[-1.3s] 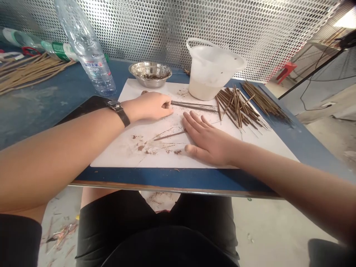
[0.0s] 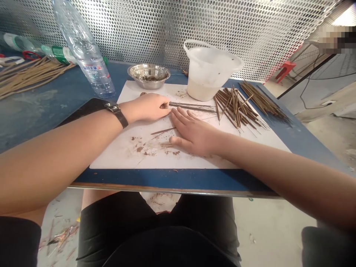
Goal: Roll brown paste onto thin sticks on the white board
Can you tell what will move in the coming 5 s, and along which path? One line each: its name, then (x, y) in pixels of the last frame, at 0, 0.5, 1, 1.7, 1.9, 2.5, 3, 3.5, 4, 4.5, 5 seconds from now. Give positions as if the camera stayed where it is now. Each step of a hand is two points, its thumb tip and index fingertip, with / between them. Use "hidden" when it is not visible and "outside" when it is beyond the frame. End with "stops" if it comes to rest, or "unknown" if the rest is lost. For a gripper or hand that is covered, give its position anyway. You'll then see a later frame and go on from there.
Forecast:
thin stick coated with brown paste: (175, 128) (179, 133) (183, 129) (186, 128) (186, 130) (176, 122) (173, 125) (173, 129) (175, 130) (176, 124) (172, 128)
left hand: (168, 114)/(164, 114) (168, 113)/(164, 113) (169, 113)/(164, 113) (169, 114)/(163, 113) (169, 114)/(162, 113) (184, 138)/(176, 116) (182, 147)/(175, 115) (182, 167)/(175, 127) (186, 164)/(179, 126) (181, 128)/(174, 99) (173, 155)/(169, 120)
right hand: (167, 144)/(166, 114) (177, 157)/(172, 122) (195, 148)/(186, 117) (197, 128)/(191, 115) (206, 121)/(203, 125) (192, 121)/(192, 125) (204, 110)/(209, 119) (206, 107)/(212, 117) (204, 107)/(208, 119) (205, 105)/(210, 118) (202, 110)/(206, 120)

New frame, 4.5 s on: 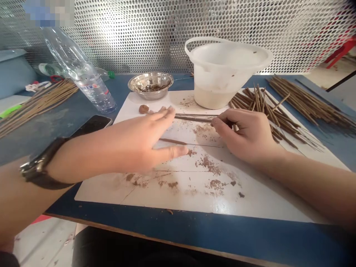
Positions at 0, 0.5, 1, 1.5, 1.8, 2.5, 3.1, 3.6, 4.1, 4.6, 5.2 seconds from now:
thin stick coated with brown paste: (177, 142) (174, 145) (172, 152) (175, 150) (177, 146) (177, 149) (174, 157) (181, 145) (184, 141) (175, 153) (182, 148)
left hand: (181, 152)/(176, 111) (172, 184)/(170, 136) (171, 211)/(171, 150) (177, 210)/(176, 146) (184, 191)/(177, 138) (175, 203)/(179, 141) (169, 224)/(176, 156) (176, 192)/(180, 138) (187, 180)/(185, 132) (169, 223)/(176, 156) (188, 197)/(186, 138)
right hand: (213, 119)/(221, 135) (210, 124)/(216, 137) (209, 124)/(216, 137) (210, 124)/(219, 137) (211, 124)/(221, 137) (212, 124)/(220, 136) (211, 126)/(220, 138) (209, 126)/(222, 138) stops

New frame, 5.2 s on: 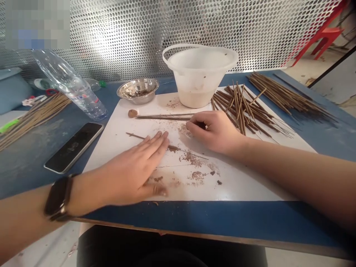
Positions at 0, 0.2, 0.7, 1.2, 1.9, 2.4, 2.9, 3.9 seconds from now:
thin stick coated with brown paste: (169, 147) (165, 153) (174, 142) (169, 149) (173, 148) (173, 144) (172, 143) (175, 133)
left hand: (173, 190)/(172, 137) (157, 219)/(166, 154) (179, 175)/(177, 130) (163, 201)/(172, 146) (170, 205)/(177, 145) (168, 163)/(173, 132) (156, 141)/(154, 144) (154, 143)/(157, 139)
right hand: (189, 126)/(198, 135) (190, 126)/(197, 135) (189, 125)/(197, 135) (189, 126)/(196, 136) (189, 127)/(198, 136) (182, 135)/(193, 142) (194, 149)/(195, 154) (196, 125)/(189, 133)

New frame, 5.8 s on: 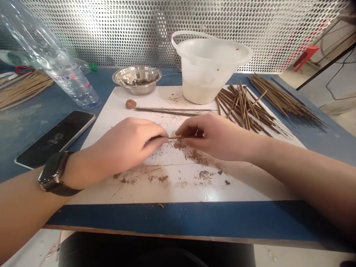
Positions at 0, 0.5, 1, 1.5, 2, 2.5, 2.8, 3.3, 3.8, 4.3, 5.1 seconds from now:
thin stick coated with brown paste: (176, 138) (176, 138) (177, 138) (178, 134) (178, 133) hidden hidden hidden hidden hidden (153, 131)
left hand: (164, 139)/(167, 144) (164, 139)/(169, 146) (164, 138)/(170, 144) (169, 136)/(166, 140) (151, 118)/(149, 122) (122, 77)/(123, 101) (91, 54)/(112, 89) (68, 46)/(109, 86) (78, 51)/(107, 88) (72, 46)/(109, 88) (96, 58)/(117, 93)
right hand: (181, 142)/(176, 141) (179, 144)/(175, 144) (180, 143)/(175, 146) (181, 133)/(173, 140) (180, 137)/(179, 140) (124, 131)/(141, 105) (120, 136)/(141, 109) (113, 113)/(127, 92) (106, 125)/(127, 99) (104, 127)/(115, 100) (130, 122)/(147, 100)

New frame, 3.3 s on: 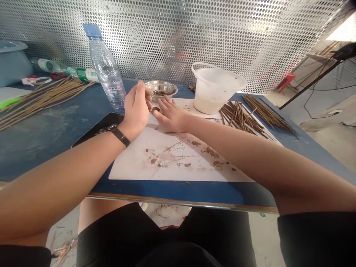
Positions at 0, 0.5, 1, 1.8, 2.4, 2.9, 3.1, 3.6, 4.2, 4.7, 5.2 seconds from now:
thin stick coated with brown paste: hidden hidden hidden (172, 132) (180, 139) (182, 137) (196, 133) (189, 134) (193, 137) (184, 137) (185, 138)
left hand: (139, 71)/(149, 96) (147, 75)/(151, 97) (146, 72)/(151, 97) (155, 79)/(157, 101) (160, 80)/(160, 103) (161, 86)/(161, 104) (161, 86)/(161, 104) (161, 81)/(162, 105) (155, 78)/(162, 105) (157, 81)/(162, 105) (160, 82)/(163, 106)
right hand: (148, 115)/(152, 100) (145, 123)/(152, 105) (145, 124)/(145, 105) (160, 123)/(167, 107) (173, 123)/(176, 107) (173, 123)/(176, 108) (177, 109)/(177, 99) (179, 120)/(179, 105) (187, 122)/(184, 108) (183, 131)/(184, 113) (186, 133)/(184, 114)

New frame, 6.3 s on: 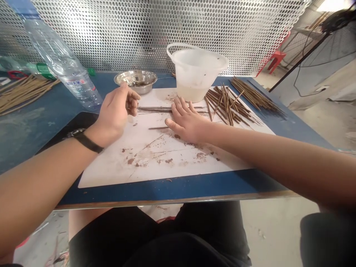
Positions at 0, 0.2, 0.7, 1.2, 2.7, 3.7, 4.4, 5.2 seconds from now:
thin stick coated with brown paste: (167, 128) (166, 132) (174, 131) (176, 131) (189, 128) (189, 128) (194, 130) (188, 137)
left hand: (122, 72)/(138, 101) (124, 73)/(137, 101) (120, 73)/(137, 100) (119, 72)/(137, 100) (130, 74)/(139, 101) (132, 75)/(140, 101) (132, 74)/(143, 102) (143, 87)/(147, 104)
right hand: (163, 122)/(166, 103) (165, 132)/(168, 112) (162, 118)/(165, 102) (163, 119)/(167, 102) (193, 132)/(183, 113) (183, 149)/(187, 124) (188, 150)/(193, 128) (178, 156)/(186, 128)

